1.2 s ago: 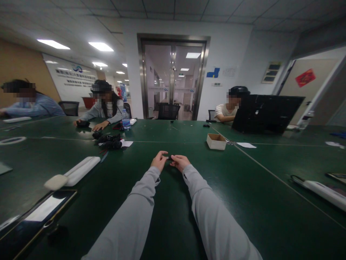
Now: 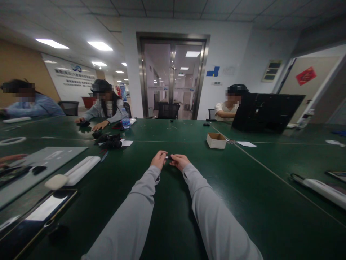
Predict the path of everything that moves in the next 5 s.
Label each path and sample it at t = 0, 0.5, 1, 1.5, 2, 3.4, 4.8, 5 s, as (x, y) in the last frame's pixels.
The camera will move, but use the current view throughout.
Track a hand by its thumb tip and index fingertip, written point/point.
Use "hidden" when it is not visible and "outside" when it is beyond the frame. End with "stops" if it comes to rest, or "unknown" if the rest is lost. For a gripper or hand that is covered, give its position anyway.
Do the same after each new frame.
left hand: (165, 155)/(167, 153) (165, 156)/(167, 153) (165, 155)/(167, 153) (166, 154)/(168, 154) (167, 156)/(169, 153) (167, 155)/(170, 154) (168, 158)/(163, 161) (170, 160)/(164, 162)
right hand: (170, 155)/(172, 158) (170, 155)/(172, 158) (170, 155)/(172, 158) (170, 156)/(172, 157) (170, 156)/(171, 158) (170, 155)/(171, 158) (164, 164)/(167, 159) (164, 165)/(166, 157)

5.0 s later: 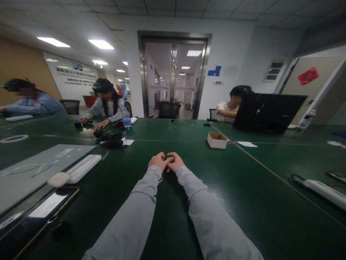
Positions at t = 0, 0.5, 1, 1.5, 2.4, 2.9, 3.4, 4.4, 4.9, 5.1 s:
small black USB adapter: (168, 158) (193, 176) (285, 213) (284, 217) (288, 216) hidden hidden (294, 221) stops
small black USB adapter: (61, 230) (93, 207) (117, 190) (137, 176) (159, 160) (159, 159) (161, 156) (167, 153) stops
left hand: (171, 159)/(165, 161) (145, 198)/(147, 187) (60, 226)/(74, 212) (143, 178)/(144, 177) (164, 160)/(164, 161) (164, 160)/(162, 159) (164, 154)/(163, 152) (166, 153)/(166, 151) (162, 151)/(161, 160) (161, 151)/(161, 159)
right hand: (165, 164)/(167, 156) (188, 177)/(194, 174) (289, 217)/(281, 207) (287, 219)/(283, 212) (286, 219)/(283, 211) unknown

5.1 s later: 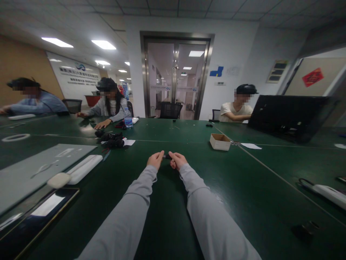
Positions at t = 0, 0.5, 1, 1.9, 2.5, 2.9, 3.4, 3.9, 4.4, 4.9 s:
left hand: (163, 152)/(163, 160) (167, 156)/(166, 154) (158, 151)/(159, 162) (165, 155)/(164, 152) stops
right hand: (169, 152)/(171, 157) (171, 151)/(173, 156) (165, 161)/(164, 155) (169, 155)/(169, 156) (170, 156)/(169, 156) (169, 157)/(168, 155) stops

